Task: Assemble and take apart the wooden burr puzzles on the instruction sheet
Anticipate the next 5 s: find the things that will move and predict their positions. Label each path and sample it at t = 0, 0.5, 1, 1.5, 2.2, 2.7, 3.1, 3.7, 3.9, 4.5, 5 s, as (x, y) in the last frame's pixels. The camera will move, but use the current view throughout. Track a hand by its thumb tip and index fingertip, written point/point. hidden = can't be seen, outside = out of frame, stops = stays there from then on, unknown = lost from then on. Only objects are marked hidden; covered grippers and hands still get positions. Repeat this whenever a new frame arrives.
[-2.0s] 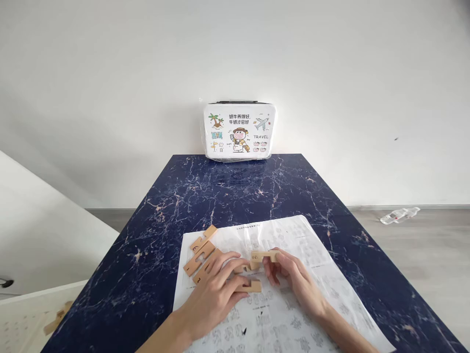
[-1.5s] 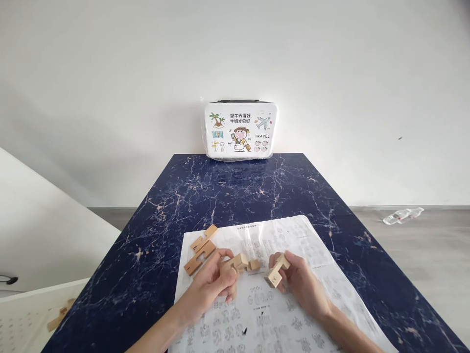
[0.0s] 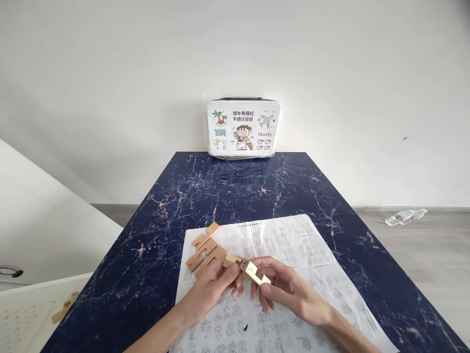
pale notched wooden block marked 3: (257, 276) (259, 265) (252, 276) (250, 278) (250, 278) (237, 259) (234, 257) (241, 269) (242, 266) (245, 272) (244, 272)
pale notched wooden block marked 1: (236, 262) (236, 262) (249, 277) (251, 283) (251, 286) (239, 266) (237, 265) (244, 278) (243, 275) (248, 282) (247, 281)
pale notched wooden block marked 2: (253, 263) (253, 263) (253, 263) (253, 263) (253, 263) (253, 263) (256, 264) (256, 277) stops
left hand: (240, 264)/(249, 273) (246, 271)/(254, 261) (254, 293)/(251, 251) (259, 300)/(259, 264) (260, 308)/(259, 270) (243, 273)/(246, 253) (248, 281)/(240, 248) (254, 301)/(246, 256) (255, 302)/(249, 258) (258, 310)/(251, 260) (256, 304)/(250, 260)
right hand: (262, 288)/(247, 269) (265, 275)/(255, 268) (263, 276)/(255, 270) (261, 276)/(264, 280) (259, 277)/(263, 280) (260, 271)/(259, 263) (258, 269)/(257, 268) (263, 274)/(264, 282) (266, 282)/(263, 283) (268, 294)/(256, 268) (261, 288)/(254, 269)

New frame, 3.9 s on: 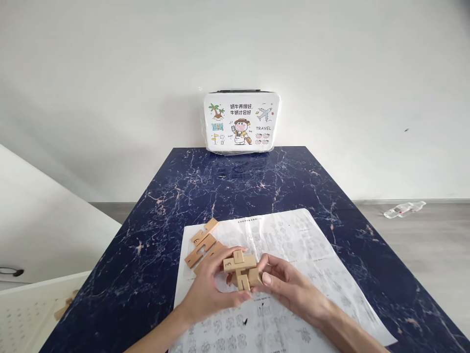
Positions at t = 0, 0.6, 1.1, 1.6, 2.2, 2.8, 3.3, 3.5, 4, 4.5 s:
pale notched wooden block marked 3: (239, 263) (243, 269) (241, 269) (247, 273) (247, 287) (292, 226) stops
pale notched wooden block marked 1: (241, 272) (246, 278) (245, 278) (249, 280) (250, 288) (292, 226) stops
pale notched wooden block marked 2: (252, 277) (255, 278) (254, 276) (251, 284) (251, 290) (291, 228) stops
left hand: (253, 297)/(247, 254) (257, 306)/(250, 256) (254, 300)/(249, 256) (256, 304)/(254, 259) (257, 318)/(257, 265) (249, 282)/(247, 252) (246, 282)/(253, 278) (237, 270)/(244, 269) (209, 233)/(206, 228) (203, 235)/(195, 245)
right hand: (264, 278)/(261, 279) (266, 290)/(255, 264) (259, 284)/(253, 265) (256, 296)/(247, 269) (256, 274)/(266, 297) (292, 228)/(288, 238) (268, 247)/(271, 265) (262, 250)/(267, 268) (258, 257)/(264, 274) (256, 262)/(262, 277)

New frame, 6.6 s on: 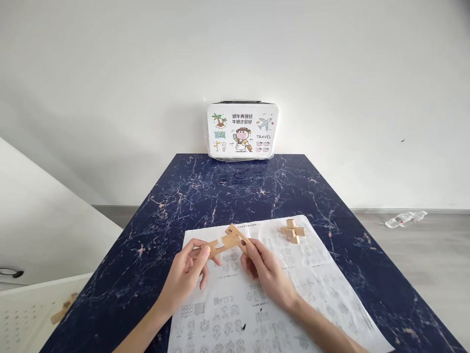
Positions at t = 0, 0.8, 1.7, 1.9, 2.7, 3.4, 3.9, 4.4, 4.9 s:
flat wooden slat with oval slot: (242, 240) (243, 239) (240, 243) (239, 243) (239, 244) (238, 242) (237, 243) (235, 244) (228, 252)
left hand: (210, 246)/(210, 255) (216, 250)/(215, 264) (218, 252)/(215, 265) (219, 252)/(214, 265) (220, 250)/(214, 265) stops
right hand: (249, 243)/(240, 253) (250, 256)/(244, 232) (247, 263)/(241, 235) (248, 262)/(236, 237) (245, 261)/(241, 234) (245, 263)/(237, 236) (245, 263)/(237, 236) (243, 263)/(236, 237) (237, 270)/(228, 243)

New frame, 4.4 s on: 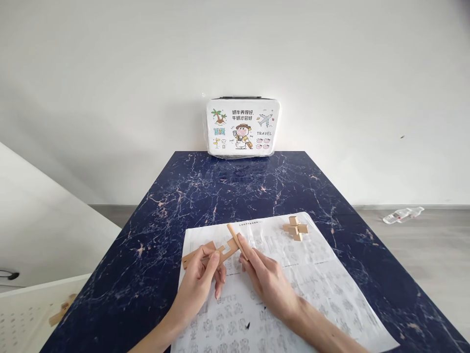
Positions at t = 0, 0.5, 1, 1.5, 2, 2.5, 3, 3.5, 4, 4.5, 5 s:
flat notched wooden slat marked 3: (224, 252) (231, 249) (229, 251) (233, 257) (238, 262) (242, 259) (244, 260) stops
flat wooden slat with oval slot: (239, 242) (231, 250) (231, 250) (238, 250) (241, 255) (245, 250) (243, 251) (243, 253) (244, 253) (246, 250) (246, 250)
flat notched wooden slat marked 1: (199, 254) (199, 254) (199, 254) (199, 254) (199, 254) (199, 254) (202, 254) (206, 252) (208, 241) (224, 243) (226, 245)
left hand: (222, 251)/(217, 268) (224, 252)/(219, 267) (229, 258)/(221, 272) (234, 266)/(225, 276) (241, 278)/(231, 286) (218, 258)/(218, 260) (214, 251)/(204, 260) (210, 241)/(215, 248) (198, 233)/(202, 240) (214, 247)/(224, 250) (220, 251)/(226, 259)
right hand: (246, 261)/(238, 234) (240, 268)/(231, 241) (243, 263)/(234, 239) (244, 261)/(234, 245) (242, 260)/(237, 256) (244, 254)/(239, 249) (246, 252)/(240, 248) stops

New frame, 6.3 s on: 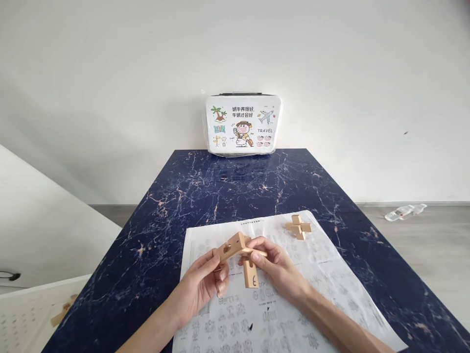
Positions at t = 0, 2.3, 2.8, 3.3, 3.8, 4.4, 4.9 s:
flat notched wooden slat marked 3: (250, 265) (256, 271) (256, 269) (245, 269) (244, 270) (243, 273) (292, 262)
flat wooden slat with oval slot: (250, 252) (256, 278) (256, 279) (245, 270) (244, 272) (244, 275) (293, 257)
flat notched wooden slat marked 1: (229, 248) (247, 284) (246, 279) (244, 260) (244, 264) (244, 266) (297, 254)
left hand: (223, 256)/(232, 258) (251, 287)/(247, 307) (251, 282)/(253, 297) (236, 268)/(241, 291) (236, 277)/(233, 303) (237, 280)/(237, 305) (238, 285)/(247, 279)
right hand: (250, 255)/(246, 253) (258, 249)/(239, 264) (252, 249)/(239, 256) (246, 315)/(233, 246) (250, 314)/(232, 248) (253, 320)/(233, 256) (279, 280)/(282, 245)

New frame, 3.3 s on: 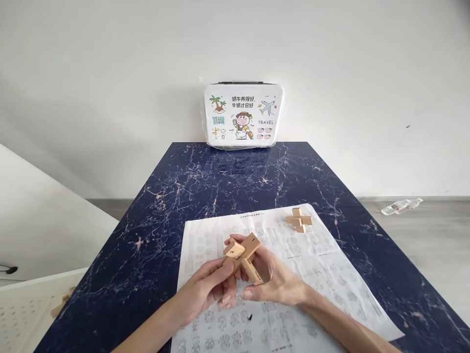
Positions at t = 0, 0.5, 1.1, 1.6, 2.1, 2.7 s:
flat notched wooden slat marked 3: (245, 262) (243, 262) (242, 265) (292, 253) (331, 258) (325, 260)
flat wooden slat with oval slot: (245, 263) (244, 264) (244, 266) (291, 243) (327, 251) (321, 252)
flat notched wooden slat marked 1: (243, 253) (243, 256) (243, 258) (296, 242) (331, 248) (323, 252)
left hand: (235, 261)/(241, 283) (235, 270)/(232, 295) (237, 273)/(236, 297) (237, 277)/(246, 271) (241, 319)/(246, 310) (196, 330)/(200, 309)
right hand: (245, 307)/(232, 239) (249, 306)/(231, 241) (252, 312)/(233, 248) (279, 272)/(282, 237) (321, 268)/(325, 243) (338, 322)/(341, 294)

